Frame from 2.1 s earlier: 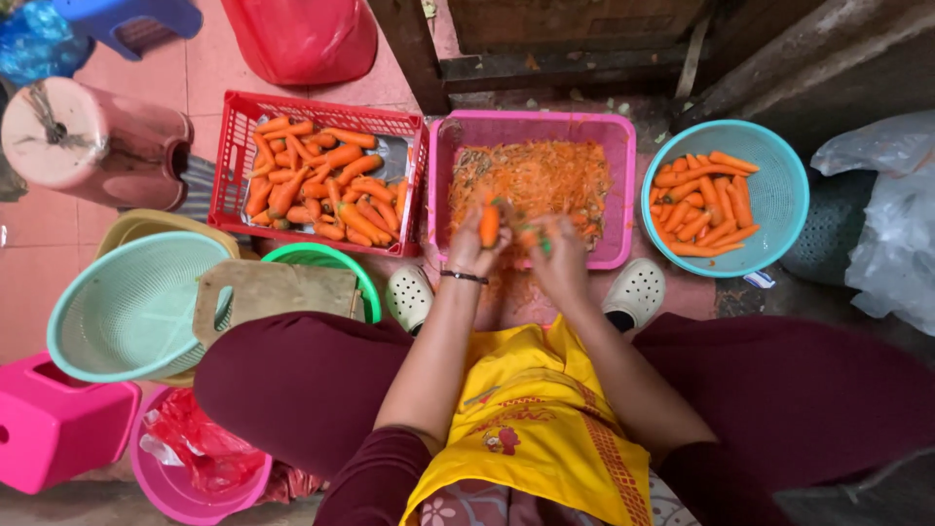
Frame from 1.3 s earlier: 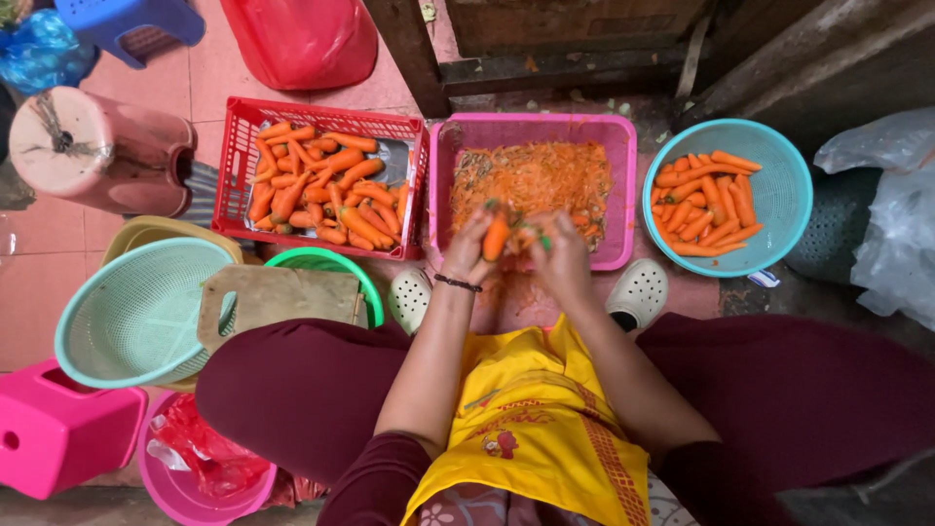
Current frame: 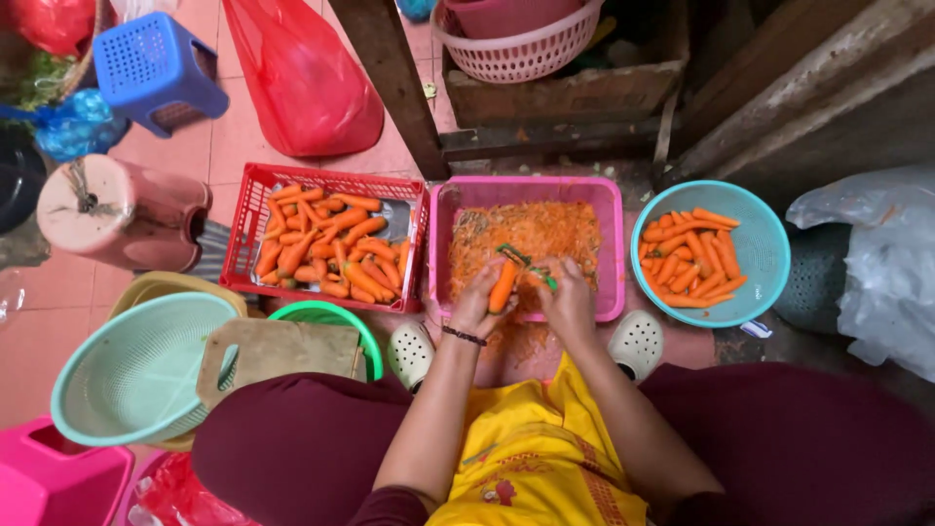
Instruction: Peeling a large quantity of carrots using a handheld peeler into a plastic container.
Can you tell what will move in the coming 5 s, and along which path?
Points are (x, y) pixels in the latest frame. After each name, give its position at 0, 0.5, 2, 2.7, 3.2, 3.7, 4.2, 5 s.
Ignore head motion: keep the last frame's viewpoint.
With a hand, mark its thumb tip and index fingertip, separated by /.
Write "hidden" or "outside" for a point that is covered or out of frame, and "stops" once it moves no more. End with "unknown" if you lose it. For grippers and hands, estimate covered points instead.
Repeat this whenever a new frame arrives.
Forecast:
green handheld peeler: (529, 266) (510, 295) (522, 273) (534, 265) (517, 277) (489, 297) stops
short thick carrot: (503, 285) (480, 266) (491, 286) (497, 286) (489, 286) (463, 267) (468, 268) (471, 267)
left hand: (498, 267)/(501, 260) (474, 253)/(477, 245) (490, 268)/(493, 261) (494, 267)/(498, 261) (485, 266)/(488, 261) (456, 251)/(472, 256) (465, 252)/(476, 254) (467, 254)/(474, 254)
right hand: (531, 280)/(534, 268) (506, 299)/(508, 285) (528, 287)/(522, 271) (538, 283)/(538, 266) (520, 288)/(519, 274) (494, 307)/(494, 293) (496, 306)/(496, 292) (503, 305)/(498, 291)

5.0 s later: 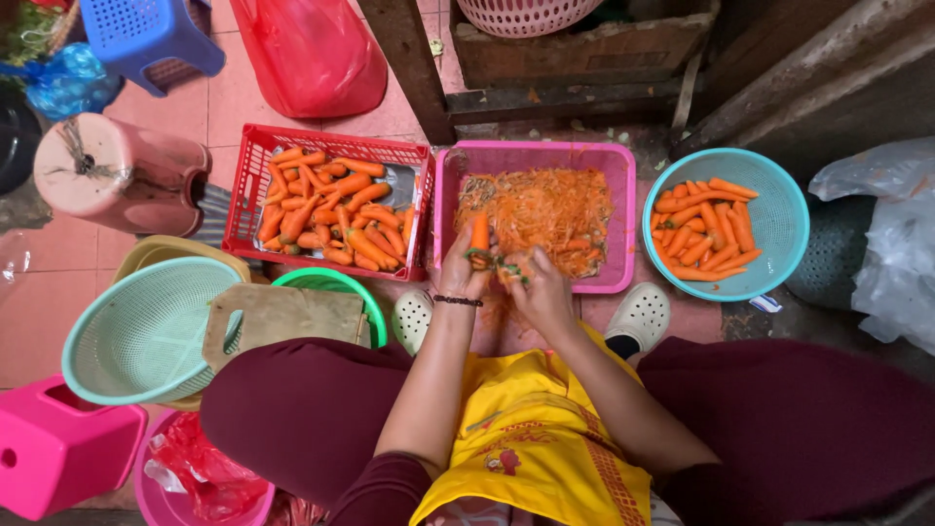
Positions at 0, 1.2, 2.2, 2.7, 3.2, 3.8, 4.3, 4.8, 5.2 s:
green handheld peeler: (500, 264) (503, 264) (535, 234) (499, 264) (499, 268) (520, 263) (541, 227) (526, 239) (493, 271)
short thick carrot: (479, 237) (477, 233) (508, 254) (474, 238) (471, 234) (483, 237) (491, 242) (495, 253) (467, 238)
left hand: (476, 222)/(483, 223) (469, 219)/(477, 218) (500, 232)/(508, 222) (468, 225)/(475, 215) (466, 220)/(471, 217) (477, 218)/(481, 211) (487, 227)/(494, 220) (489, 231)/(495, 231) (459, 222)/(464, 218)
right hand: (512, 276)/(507, 261) (511, 275)/(511, 260) (540, 250)/(538, 238) (508, 276)/(506, 261) (506, 276)/(506, 264) (517, 265)/(515, 254) (545, 247)/(546, 236) (530, 254)/(530, 241) (503, 280)/(500, 270)

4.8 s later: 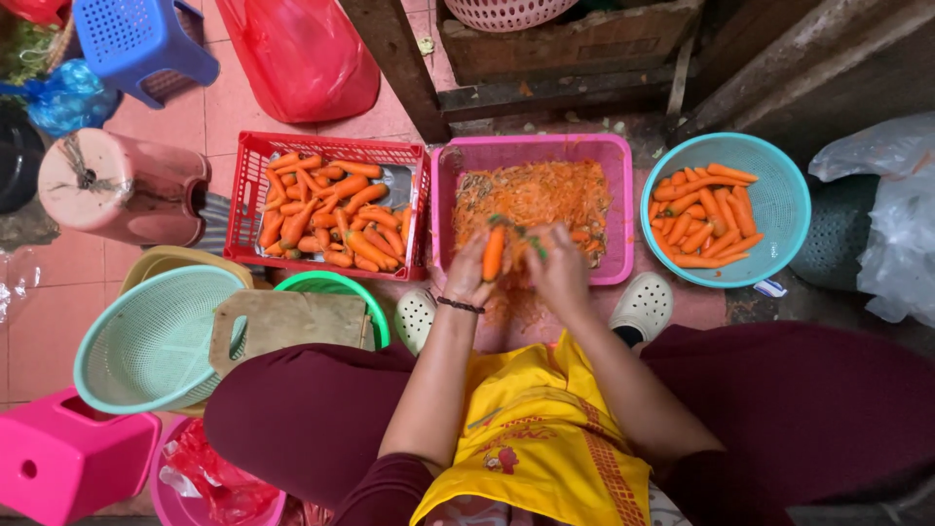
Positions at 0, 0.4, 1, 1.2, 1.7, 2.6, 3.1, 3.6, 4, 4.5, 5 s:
green handheld peeler: (523, 237) (491, 269) (517, 244) (552, 221) (489, 269) (487, 267) (536, 230) (490, 267) (506, 252) (541, 223) (509, 246)
short thick carrot: (494, 251) (464, 237) (492, 255) (502, 249) (473, 234) (471, 234) (500, 251) (470, 236) (488, 242) (487, 237) (487, 246)
left hand: (487, 229)/(492, 229) (456, 222)/(461, 218) (489, 227)/(495, 224) (491, 226)/(502, 223) (464, 220)/(472, 221) (466, 220)/(471, 214) (496, 235)/(505, 222) (465, 220)/(471, 218) (479, 224)/(486, 218) stops
right hand: (528, 251)/(527, 238) (501, 278)/(498, 268) (521, 253)/(521, 243) (551, 237)/(556, 223) (497, 278)/(497, 267) (495, 277)/(496, 268) (535, 243)/(538, 234) (496, 274)/(500, 265) (509, 261)/(514, 251) (541, 236)/(544, 229) (513, 260)/(514, 246)

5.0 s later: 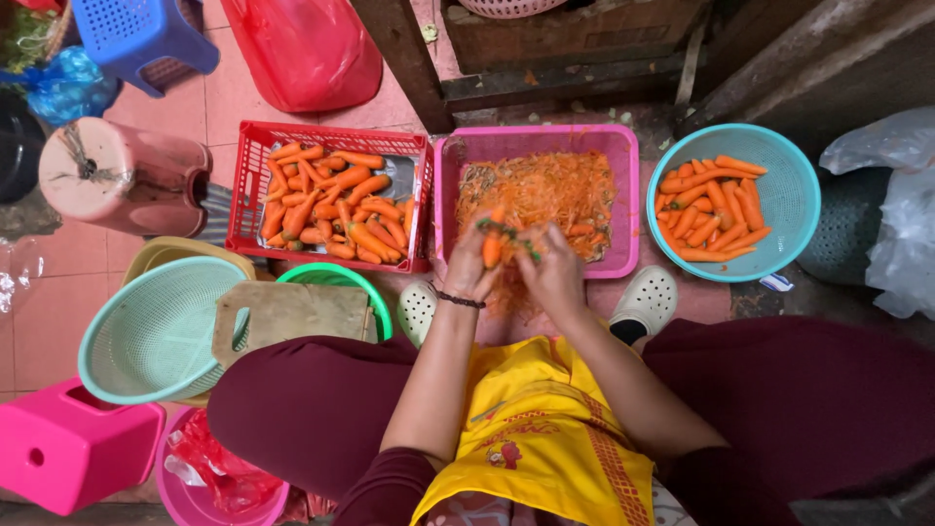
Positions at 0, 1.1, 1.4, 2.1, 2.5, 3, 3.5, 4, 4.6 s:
green handheld peeler: (514, 238) (503, 253) (541, 222) (512, 245) (530, 230) (542, 221) (563, 209) (556, 211) (557, 217)
short thick carrot: (492, 238) (481, 231) (493, 240) (486, 239) (487, 243) (496, 249) (526, 238) (513, 229) (527, 243)
left hand: (486, 215)/(493, 207) (475, 216)/(480, 211) (487, 221)/(493, 217) (486, 222)/(492, 216) (490, 223)/(492, 224) (492, 226)/(499, 230) (526, 251)/(525, 244) (510, 246)/(502, 218) (514, 236)/(524, 251)
right hand: (519, 253)/(520, 238) (507, 258)/(510, 248) (538, 229)/(544, 226) (513, 250)/(520, 242) (531, 237)/(538, 232) (538, 228)/(546, 222) (548, 227)/(561, 217) (562, 234)/(563, 223) (535, 231)/(553, 215)

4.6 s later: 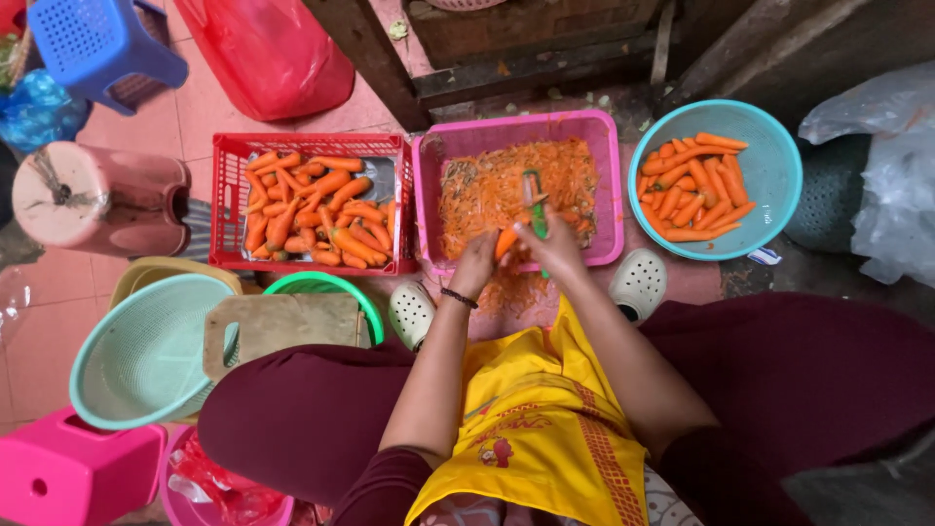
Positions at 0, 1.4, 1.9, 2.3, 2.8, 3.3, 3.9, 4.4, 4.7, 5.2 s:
green handheld peeler: (536, 209) (558, 215) (552, 215) (550, 222) (532, 197) (496, 246) (543, 219) (525, 230) (509, 230) (479, 264)
short thick carrot: (510, 237) (696, 169) stops
slender tapered carrot: hidden (548, 231) (543, 235) (539, 238) (515, 224) (482, 232) (518, 233) (521, 250) (486, 240) (467, 234)
left hand: (495, 231)/(507, 244) (488, 253)/(487, 243) (492, 252)/(494, 238) (497, 252)/(498, 240) (512, 240)/(505, 214) (473, 220)/(482, 213) (512, 241)/(507, 216) (525, 246)/(521, 238) (476, 227)/(489, 222) (457, 226)/(463, 213)
right hand: (515, 225)/(533, 207) (552, 242)/(568, 226) (561, 242)/(575, 231) (540, 257)/(562, 243) (523, 209)/(524, 213) (505, 261)/(509, 245) (522, 237)/(530, 238) (520, 242)/(545, 255) (515, 247)/(517, 234) (489, 276)/(489, 264)

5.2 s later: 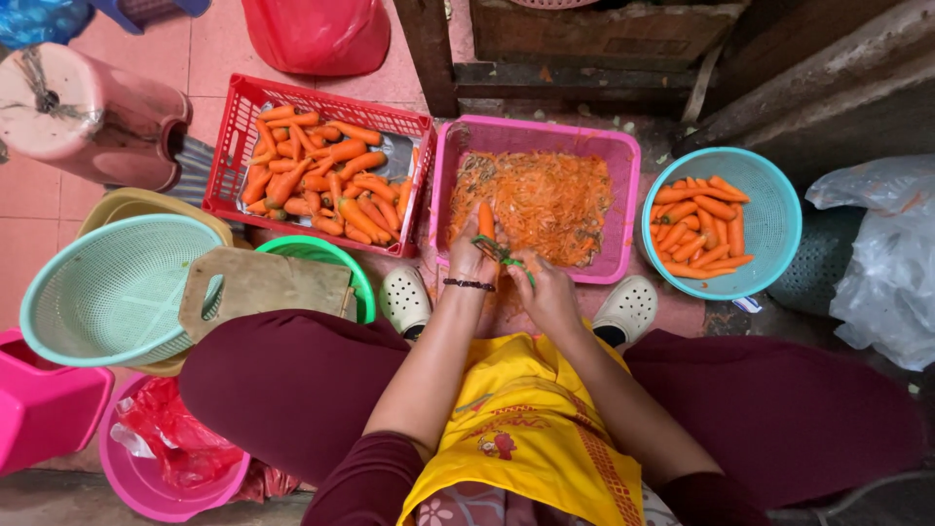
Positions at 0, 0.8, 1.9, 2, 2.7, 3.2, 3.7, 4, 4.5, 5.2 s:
green handheld peeler: (504, 256) (514, 249) (507, 259) (507, 258) (513, 256) (512, 261) (542, 243) (523, 242) (512, 257) (544, 226)
slender tapered carrot: (486, 225) (495, 227) (489, 222) (494, 221) (494, 221) (491, 218) (498, 230) (497, 233) (494, 218) (508, 243)
left hand: (478, 215)/(487, 203) (486, 215)/(494, 200) (484, 209)/(492, 197) (487, 208)/(497, 196) (486, 211)/(497, 196) (484, 203)/(498, 196) (493, 211)/(505, 196) (493, 214)/(505, 201) (489, 203)/(505, 201) (509, 221)/(520, 209)
right hand: (511, 270)/(513, 258) (518, 260)/(520, 251) (509, 268)/(512, 258) (509, 266)/(513, 256) (515, 265)/(523, 257) (515, 265)/(521, 256) (535, 244)/(539, 238) (522, 247)/(529, 242) (515, 263)/(521, 256) (549, 234)/(552, 231)

